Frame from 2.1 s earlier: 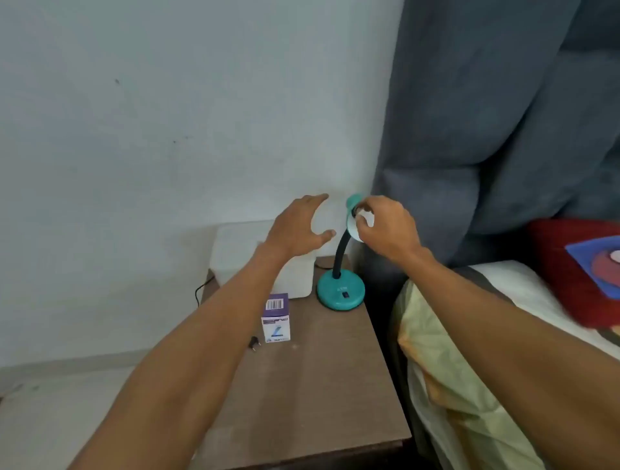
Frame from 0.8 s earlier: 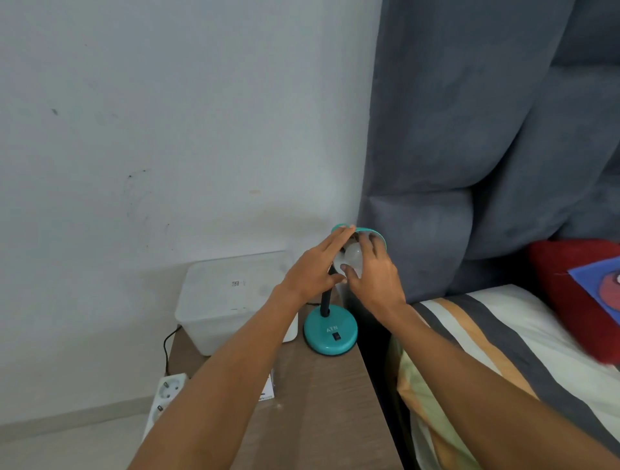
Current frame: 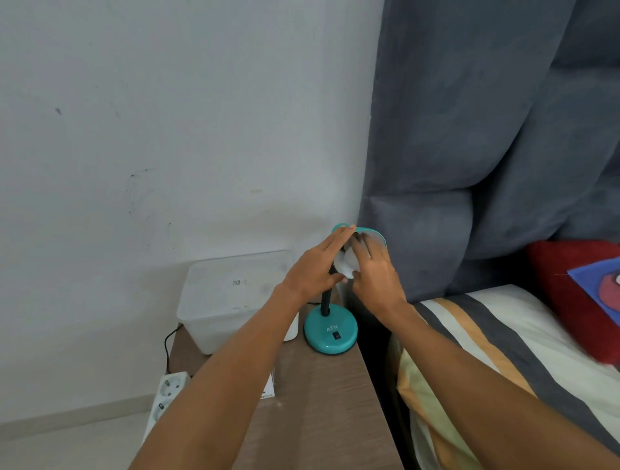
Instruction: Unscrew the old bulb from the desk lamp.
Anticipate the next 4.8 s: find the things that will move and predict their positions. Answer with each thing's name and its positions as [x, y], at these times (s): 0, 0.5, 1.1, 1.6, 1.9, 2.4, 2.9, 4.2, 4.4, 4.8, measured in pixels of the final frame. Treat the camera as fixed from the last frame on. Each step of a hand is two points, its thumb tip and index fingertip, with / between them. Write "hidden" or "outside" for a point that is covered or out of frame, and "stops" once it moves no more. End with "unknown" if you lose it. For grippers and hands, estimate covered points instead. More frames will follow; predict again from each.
white light bulb: [352, 257] [353, 257] [353, 257] [352, 257] [354, 256] [354, 259] [354, 258] [358, 257] [367, 256] [367, 268]
left hand: [349, 278]/[351, 226] [350, 279]/[352, 227] [349, 279]/[351, 227] [348, 278]/[350, 226] [347, 279]/[349, 227] [348, 278]/[351, 227] [346, 279]/[350, 227] [346, 279]/[351, 228] [343, 282]/[350, 224] [314, 303]/[303, 240]
right hand: [352, 276]/[355, 237] [353, 276]/[361, 241] [351, 271]/[362, 237] [351, 277]/[354, 237] [360, 274]/[355, 240] [352, 271]/[349, 243] [352, 270]/[349, 241] [358, 277]/[359, 246] [366, 279]/[368, 247] [356, 288]/[373, 255]

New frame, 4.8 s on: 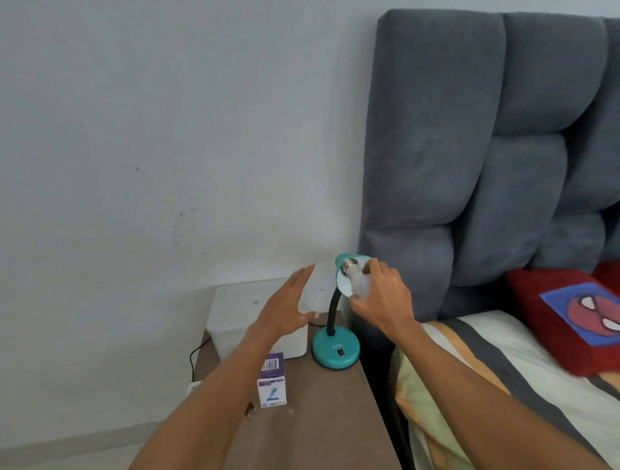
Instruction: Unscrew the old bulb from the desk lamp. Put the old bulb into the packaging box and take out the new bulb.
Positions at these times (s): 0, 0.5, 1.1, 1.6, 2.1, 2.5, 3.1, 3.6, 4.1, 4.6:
white light bulb: [359, 281] [312, 335] [312, 372] [316, 379] stops
white light bulb: hidden hidden hidden hidden hidden hidden [271, 367] [272, 369] [265, 363] [293, 361]
left hand: [320, 314]/[311, 263] [278, 379]/[264, 338] [280, 391]/[266, 354] [280, 391]/[262, 355] [279, 394]/[261, 354] [277, 396]/[261, 353] [276, 395]/[261, 351] [278, 395]/[260, 347] [277, 397]/[261, 349] [276, 395]/[254, 342]
right hand: [353, 299]/[365, 273] [304, 349]/[311, 326] [299, 363]/[309, 361] [276, 356]/[276, 341] [273, 374]/[267, 358] [268, 368]/[268, 361] [276, 356]/[277, 345] [269, 370]/[267, 359] [263, 352]/[267, 341] [279, 324]/[281, 324]

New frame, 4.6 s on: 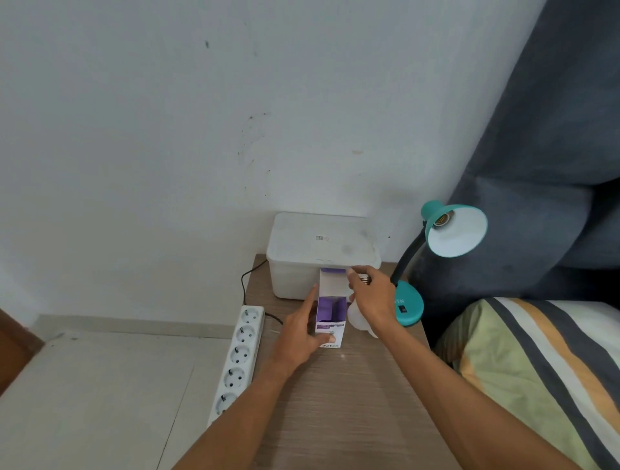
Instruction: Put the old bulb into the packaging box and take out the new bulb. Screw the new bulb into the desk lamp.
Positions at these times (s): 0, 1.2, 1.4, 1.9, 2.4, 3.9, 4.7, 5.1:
white light bulb: [360, 310] [365, 332] [367, 340] [362, 348] [364, 334] [466, 235] [457, 232] [457, 232]
purple and white bulb packaging box: [330, 322] [331, 319] [332, 320] [331, 321] [327, 311] [330, 281] stops
left hand: [333, 338]/[318, 281] [335, 340]/[319, 293] [336, 340]/[321, 294] [335, 340]/[320, 295] [332, 328]/[313, 287] [446, 256]/[455, 197] [439, 253]/[450, 206] [438, 252]/[448, 206]
right hand: [351, 268]/[351, 269] [344, 302]/[345, 299] [342, 315]/[345, 310] [339, 319]/[346, 310] [360, 305]/[358, 303] [454, 243]/[476, 220] [453, 231]/[473, 225] [452, 233]/[473, 228]

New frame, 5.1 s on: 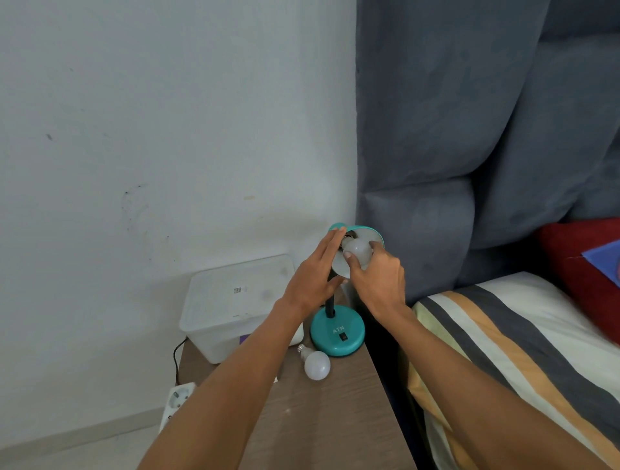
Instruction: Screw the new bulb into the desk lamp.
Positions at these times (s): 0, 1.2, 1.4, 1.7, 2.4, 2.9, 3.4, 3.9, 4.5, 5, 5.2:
left hand: [346, 276]/[340, 230] [349, 276]/[343, 229] [349, 276]/[343, 229] [347, 277]/[343, 229] [346, 275]/[341, 228] [349, 275]/[341, 229] [347, 276]/[342, 228] [345, 276]/[341, 229] [344, 277]/[343, 229] [346, 276]/[334, 228] [305, 273]/[287, 239]
right hand: [350, 255]/[370, 244] [344, 266]/[358, 241] [350, 253]/[368, 236] [347, 255]/[365, 243] [346, 263]/[352, 237] [346, 265]/[358, 242] [345, 259]/[360, 239] [345, 258]/[362, 238] [343, 260]/[354, 236] [350, 249]/[357, 232] [316, 245]/[317, 230]

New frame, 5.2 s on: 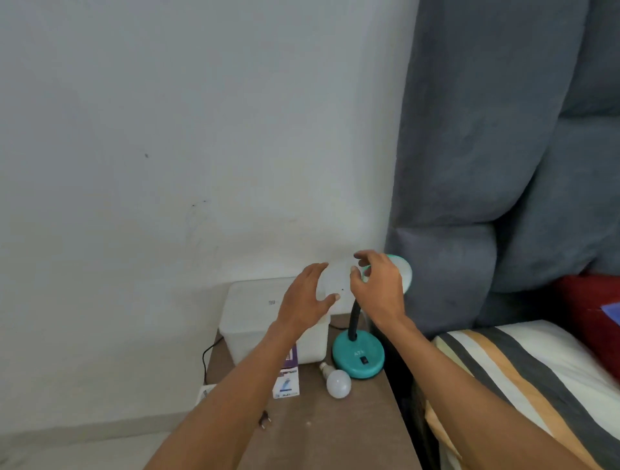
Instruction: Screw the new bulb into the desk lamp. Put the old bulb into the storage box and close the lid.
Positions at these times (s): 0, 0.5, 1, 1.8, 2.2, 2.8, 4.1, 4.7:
white light bulb: [337, 382] [337, 382] [337, 382] [337, 382] [337, 382] [337, 382] [329, 368] [303, 337]
white storage box lid: [272, 303] [272, 302] [273, 303] [272, 308] [280, 404] outside stops
left hand: [339, 292]/[325, 261] [258, 310]/[232, 292] [256, 312]/[230, 297] [253, 322]/[223, 299] [257, 431]/[215, 397] outside [269, 325]/[227, 294] [269, 328]/[235, 301]
right hand: [354, 268]/[356, 255] [300, 310]/[317, 291] [298, 308]/[315, 289] [302, 315]/[323, 291] [316, 416]/[339, 379] outside/[352, 467] [321, 372]/[325, 355] [292, 333]/[293, 323]

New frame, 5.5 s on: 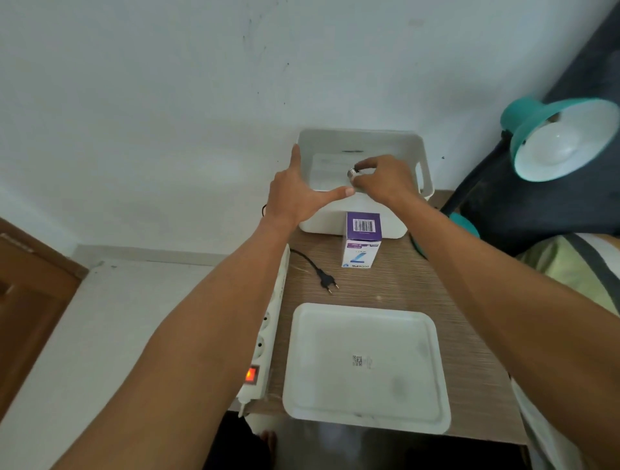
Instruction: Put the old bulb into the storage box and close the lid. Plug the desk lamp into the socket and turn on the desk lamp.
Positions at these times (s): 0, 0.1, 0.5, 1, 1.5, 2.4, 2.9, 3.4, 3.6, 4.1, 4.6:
white storage box lid: [365, 364] [365, 364] [365, 364] [365, 364] [364, 369] [379, 285] [367, 161] [360, 157] [358, 159] stops
left hand: [352, 188]/[308, 145] [352, 188]/[306, 146] [354, 188]/[302, 146] [355, 317]/[298, 268] [352, 394]/[302, 338] [359, 315]/[304, 262] [351, 180]/[308, 160] [350, 173]/[313, 168] [348, 174]/[312, 165] [311, 209]/[287, 177] [286, 351]/[258, 285]
right hand: [353, 171]/[356, 164] [353, 170]/[359, 163] [377, 164]/[387, 154] [414, 293]/[427, 272] [403, 390]/[434, 362] [421, 308]/[462, 275] [405, 170]/[439, 146] [395, 167]/[424, 149] [391, 168]/[421, 151] [350, 171]/[356, 153] [309, 284]/[322, 278]

